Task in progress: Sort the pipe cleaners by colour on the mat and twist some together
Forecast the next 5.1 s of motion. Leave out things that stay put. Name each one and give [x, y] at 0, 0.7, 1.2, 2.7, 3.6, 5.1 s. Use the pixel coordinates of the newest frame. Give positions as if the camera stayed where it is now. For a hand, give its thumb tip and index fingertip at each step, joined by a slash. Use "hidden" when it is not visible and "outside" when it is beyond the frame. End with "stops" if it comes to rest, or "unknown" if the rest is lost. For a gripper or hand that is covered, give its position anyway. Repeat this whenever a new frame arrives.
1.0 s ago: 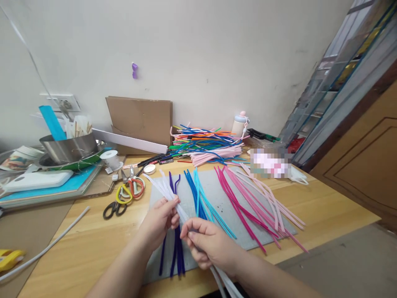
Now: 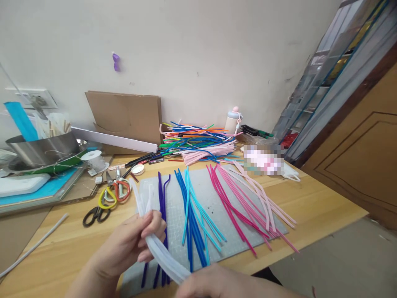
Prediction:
bundle of white pipe cleaners: [165, 258] [170, 260] [171, 259] [175, 248] [175, 247] [201, 252]
light blue pipe cleaners: [200, 210] [200, 207] [200, 211] [200, 200] [198, 208] [198, 208]
dark blue pipe cleaners: [192, 219] [192, 219] [193, 230] [189, 232] [179, 208] [179, 208]
left hand: [154, 210]/[145, 238] [155, 202]/[147, 224] [156, 203]/[149, 226] [156, 202]/[154, 224] [156, 201]/[154, 223] [163, 202]/[169, 217]

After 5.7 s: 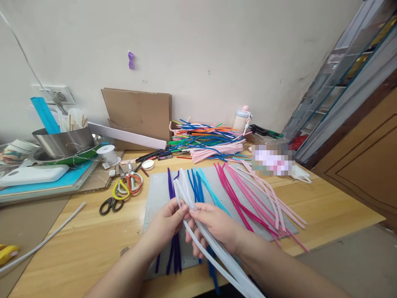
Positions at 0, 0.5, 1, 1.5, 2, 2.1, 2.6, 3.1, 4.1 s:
bundle of white pipe cleaners: [212, 242] [214, 250] [215, 248] [216, 253] [214, 256] [214, 257] [216, 249] [222, 121] [193, 148]
white pipe cleaner: hidden hidden hidden hidden hidden hidden hidden [211, 237] [201, 223]
white pipe cleaner: hidden hidden hidden hidden hidden hidden hidden [232, 245] [219, 230]
left hand: [194, 205]/[188, 215] [188, 203]/[182, 215] [188, 203]/[183, 213] [193, 210]/[191, 220] [195, 212]/[190, 224] [196, 213]/[190, 225] [198, 215]/[193, 225] [185, 204]/[181, 212] [189, 204]/[185, 213]
right hand: [189, 210]/[186, 219] [187, 216]/[185, 224] [192, 216]/[187, 228] [192, 221]/[188, 232] [193, 229]/[191, 241] [193, 228]/[191, 240] [199, 220]/[195, 230] [237, 122]/[229, 124] [193, 148]/[189, 148]

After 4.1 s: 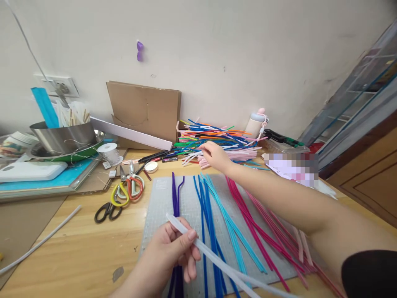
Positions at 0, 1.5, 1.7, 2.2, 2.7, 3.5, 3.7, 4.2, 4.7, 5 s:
white pipe cleaner: [214, 258] hidden hidden hidden hidden hidden hidden hidden hidden [207, 238]
white pipe cleaner: [239, 275] [250, 190] [276, 227] hidden hidden hidden hidden hidden [256, 238] [299, 174]
left hand: [199, 230]/[192, 239] [267, 204]/[245, 215] unknown
right hand: [202, 154]/[197, 153] [269, 204]/[242, 188] [292, 248]/[257, 228] unknown

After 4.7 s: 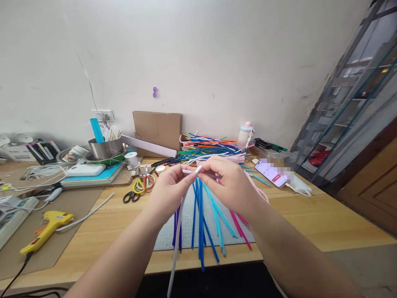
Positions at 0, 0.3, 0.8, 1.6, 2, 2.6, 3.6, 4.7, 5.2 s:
bunch of purple pipe cleaners: [177, 225] [177, 225] [177, 225] [177, 225] [177, 225] [177, 207] [168, 217] [168, 221] [168, 221]
white pipe cleaner: [177, 232] [189, 199] hidden hidden hidden hidden hidden hidden hidden
white pipe cleaner: [191, 172] [234, 160] [244, 163] [232, 181] [230, 181] [227, 183] [241, 170] [219, 168] [199, 166]
purple pipe cleaner: hidden hidden hidden hidden hidden hidden hidden [199, 198] [182, 209]
left hand: [200, 174]/[198, 174] [184, 152]/[182, 154] unknown
right hand: [201, 174]/[197, 175] [239, 162]/[237, 163] [249, 165]/[248, 166] [241, 183]/[236, 179] [239, 182]/[234, 179] [236, 184]/[231, 182] [245, 172]/[243, 171] [228, 172]/[225, 168] [204, 166]/[199, 167]

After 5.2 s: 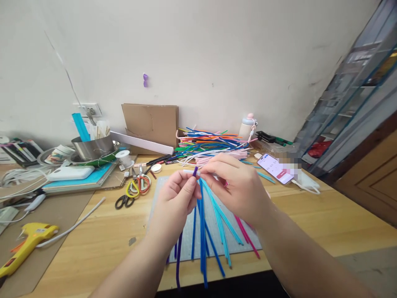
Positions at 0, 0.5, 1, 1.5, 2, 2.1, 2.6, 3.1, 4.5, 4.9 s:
white pipe cleaner: [200, 174] [226, 138] [137, 130] [185, 157] [179, 165] [180, 159] [176, 164] [177, 161] [173, 181] [191, 192]
purple pipe cleaner: [181, 236] [183, 215] [217, 211] [182, 163] [207, 149] [203, 150] [194, 154] [182, 147] [98, 186] [137, 182]
left hand: [201, 175]/[197, 181] [199, 166]/[198, 170] [190, 164]/[185, 167] [179, 168]/[185, 155] [182, 174]/[182, 177] [180, 164]/[184, 174] [183, 160]/[183, 163] [183, 160]/[181, 163] [174, 158]/[173, 158] [174, 159]/[175, 157]
right hand: [208, 174]/[200, 175] [248, 136]/[244, 135] [202, 158]/[205, 157] [189, 162]/[190, 163] [196, 148]/[188, 148] [191, 150]/[183, 151] [189, 154]/[184, 157] [191, 150]/[186, 151] [170, 169]/[174, 159] [180, 150]/[182, 149]

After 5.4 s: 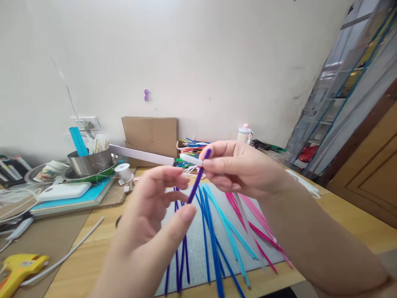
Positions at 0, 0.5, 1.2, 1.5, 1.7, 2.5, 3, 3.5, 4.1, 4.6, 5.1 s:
white pipe cleaner: [239, 203] [189, 170] [185, 171] [185, 171] [184, 171] [185, 172] [204, 175] [203, 177] [204, 176] [205, 176] [207, 175]
purple pipe cleaner: [192, 195] [186, 237] [183, 233] [186, 228] [187, 227] [193, 229] [199, 231] [190, 231] stops
left hand: [193, 205]/[180, 177] [197, 178]/[195, 176] [195, 173]/[195, 175] [195, 173]/[194, 179] [196, 174]/[196, 177] [197, 176]/[196, 179] [202, 178]/[200, 178] [197, 177]/[194, 182] [201, 179]/[200, 180] stops
right hand: [203, 163]/[205, 166] [199, 173]/[205, 174] [201, 173]/[203, 178] [201, 174]/[200, 176] [199, 174]/[196, 174] [199, 177]/[194, 174] [206, 177]/[195, 175] [201, 176]/[196, 177] [204, 175]/[196, 171] [203, 176]/[196, 168] [206, 176]/[199, 178]

